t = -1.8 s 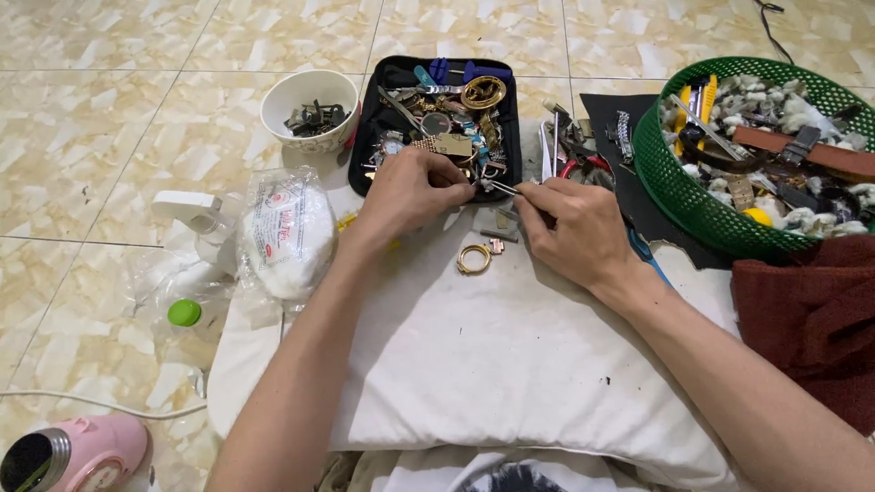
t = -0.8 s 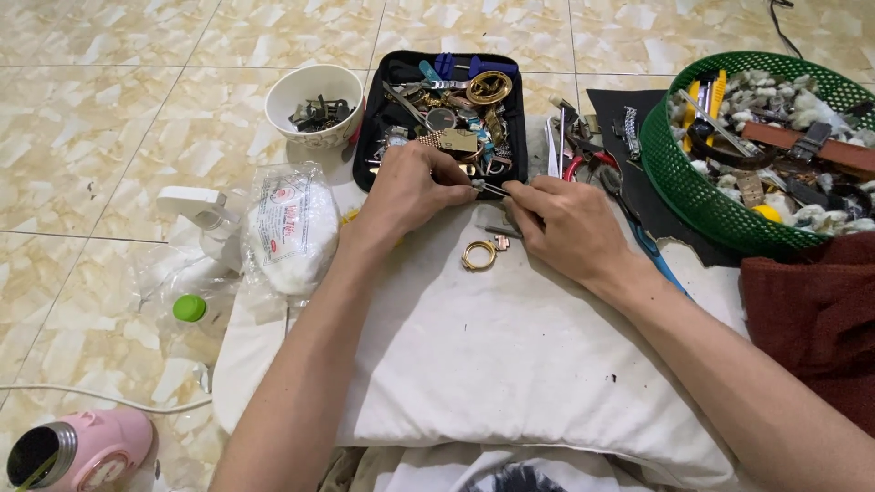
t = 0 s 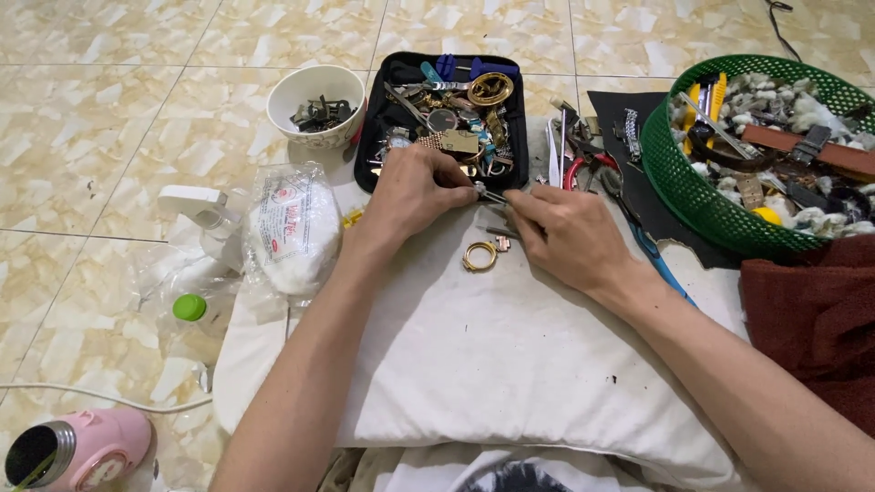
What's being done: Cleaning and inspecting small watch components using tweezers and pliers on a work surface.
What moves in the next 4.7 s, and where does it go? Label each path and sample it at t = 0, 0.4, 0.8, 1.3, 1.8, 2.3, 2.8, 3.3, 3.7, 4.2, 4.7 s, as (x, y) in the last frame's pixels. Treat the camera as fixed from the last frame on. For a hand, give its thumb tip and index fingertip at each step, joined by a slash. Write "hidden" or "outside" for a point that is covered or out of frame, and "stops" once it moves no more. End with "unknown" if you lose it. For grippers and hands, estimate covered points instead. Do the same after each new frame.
metal tweezers: (507, 202) (510, 197) (530, 189) (542, 181) (538, 185) (543, 184) (540, 193) (541, 197) (540, 199) (544, 193) (544, 191)
small rose-gold watch link: (502, 243) (502, 243) (502, 243) (502, 242) (502, 221) (502, 200) (502, 181) (503, 176) (500, 182) (504, 181) (501, 175)
left hand: (471, 197)/(473, 185) (472, 199)/(473, 189) (474, 198)/(478, 188) (498, 255)/(502, 241) (498, 252)/(498, 239) (497, 184)/(496, 172) (493, 186)/(504, 161) (507, 190)/(502, 163) (509, 193)/(509, 170) (513, 197)/(506, 172) (514, 190)/(505, 164)
right hand: (513, 207)/(504, 209) (520, 197)/(510, 195) (539, 193)/(526, 183) (551, 188)/(540, 175) (546, 192)/(535, 179) (552, 189)/(538, 176) (547, 193)/(531, 180) (547, 197)/(531, 185) (547, 199)/(531, 192) (551, 195)/(534, 190) (554, 194)/(538, 188)

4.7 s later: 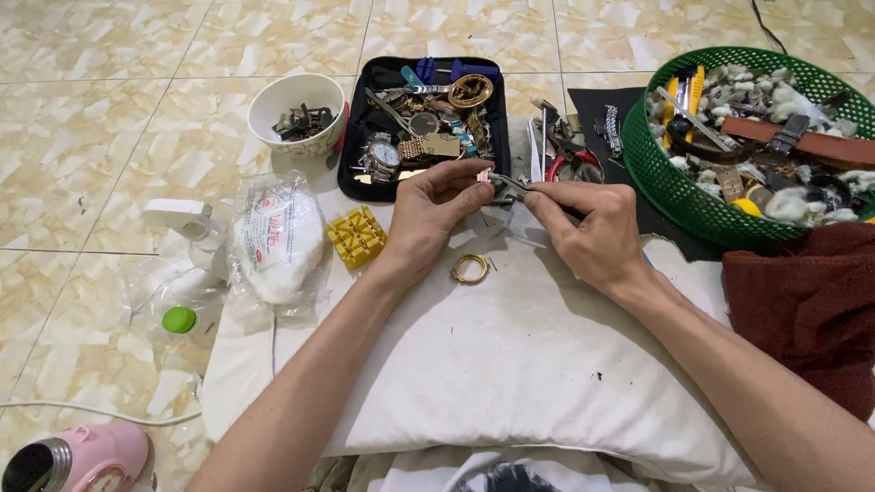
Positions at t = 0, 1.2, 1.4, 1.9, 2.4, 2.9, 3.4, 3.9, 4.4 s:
small rose-gold watch link: (484, 176) (483, 184) (480, 181) (482, 181) (479, 186) (479, 180) (486, 195) (483, 191) (465, 168)
left hand: (498, 191)/(489, 166) (501, 198)/(498, 172) (497, 192)/(496, 169) (495, 193)/(493, 171) (495, 197)/(494, 172) (493, 192)/(493, 170) (492, 211)/(495, 183) (487, 203)/(489, 175) (473, 181)/(467, 153)
right hand: (537, 194)/(521, 188) (532, 200)/(513, 195) (531, 202)/(511, 194) (529, 198)/(512, 186) (529, 199)/(511, 189) (534, 197)/(517, 188) (529, 200)/(526, 191) (526, 202)/(521, 193) (522, 204)/(522, 185)

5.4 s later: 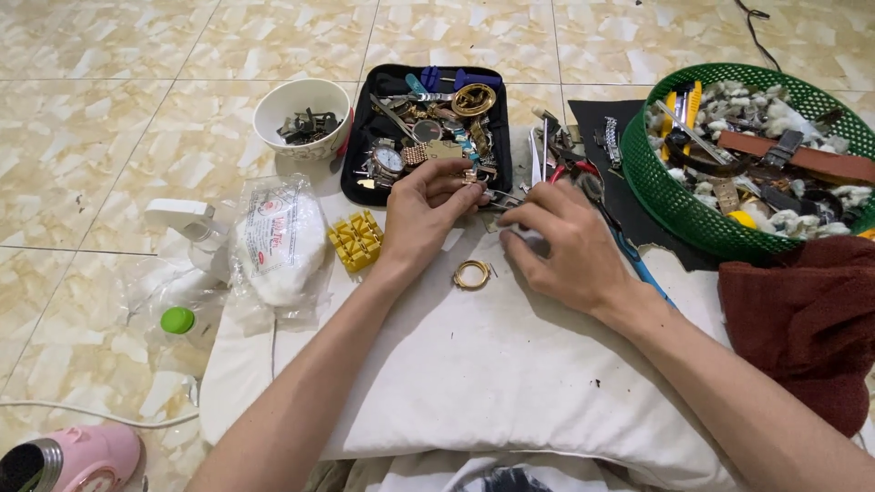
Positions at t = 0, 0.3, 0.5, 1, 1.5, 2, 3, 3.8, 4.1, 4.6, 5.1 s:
small rose-gold watch link: (470, 176) (472, 178) (478, 181) (475, 178) (474, 177) (474, 179) (485, 189) (487, 192) stops
small dark watch case ring: hidden hidden hidden hidden hidden hidden hidden (530, 179) (529, 182) (514, 199) (508, 198)
left hand: (478, 190)/(471, 162) (482, 191)/(476, 165) (484, 196)/(482, 170) (478, 193)/(478, 167) (480, 189)/(478, 165) (480, 192)/(479, 167) (491, 205)/(491, 176) (492, 208)/(491, 179) (493, 209)/(493, 178) (502, 204)/(496, 175) (503, 211)/(495, 180)
right hand: (508, 234)/(502, 224) (521, 222)/(515, 216) (519, 217)/(513, 211) (491, 228)/(499, 223) (489, 226)/(500, 219) (512, 209)/(503, 203) (585, 157)/(578, 153) (529, 183)/(536, 160) (534, 180)/(539, 162) (513, 200)/(520, 180) (508, 204)/(511, 188)

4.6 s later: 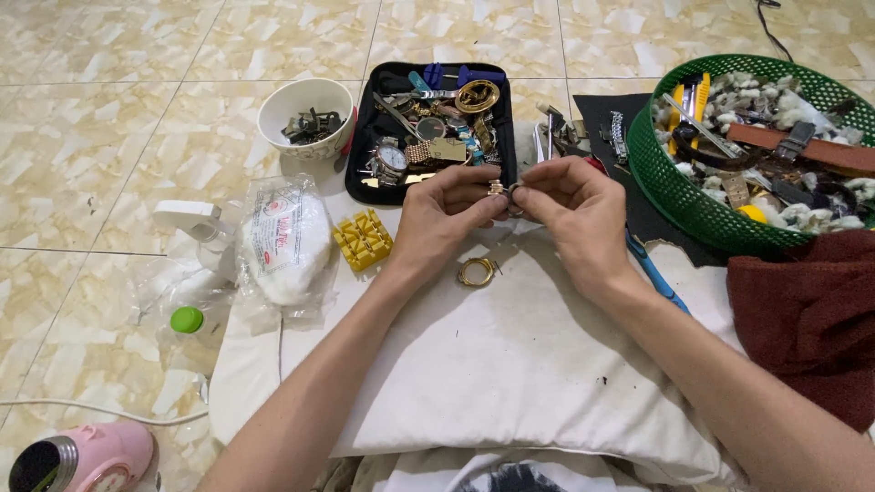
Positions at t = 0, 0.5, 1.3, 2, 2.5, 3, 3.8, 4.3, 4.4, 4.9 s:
right hand: (516, 196)/(523, 176) (511, 201)/(513, 184) (511, 211)/(518, 181) (518, 195)/(514, 186) (514, 200)/(515, 195) (511, 205)/(512, 198) (511, 208)/(508, 195) (514, 211)/(508, 198) (515, 210)/(511, 196) (513, 216)/(515, 200)

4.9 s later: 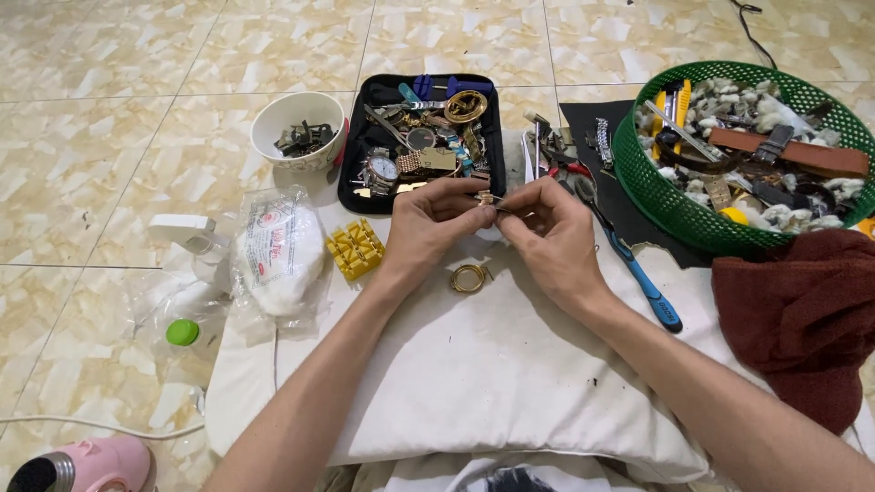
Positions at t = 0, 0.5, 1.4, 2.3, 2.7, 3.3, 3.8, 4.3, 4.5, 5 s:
small rose-gold watch link: (485, 198) (484, 197) (488, 204) (492, 214) stops
left hand: (494, 214)/(485, 183) (490, 211)/(485, 182) (494, 221)/(494, 188) (500, 232)/(502, 201) (501, 236)/(501, 203) (498, 231)/(499, 197) (492, 224)/(498, 197) (494, 228)/(498, 203) stops
right hand: (502, 222)/(504, 207) (508, 224)/(506, 203) (516, 209)/(510, 190) (508, 216)/(498, 204) stops

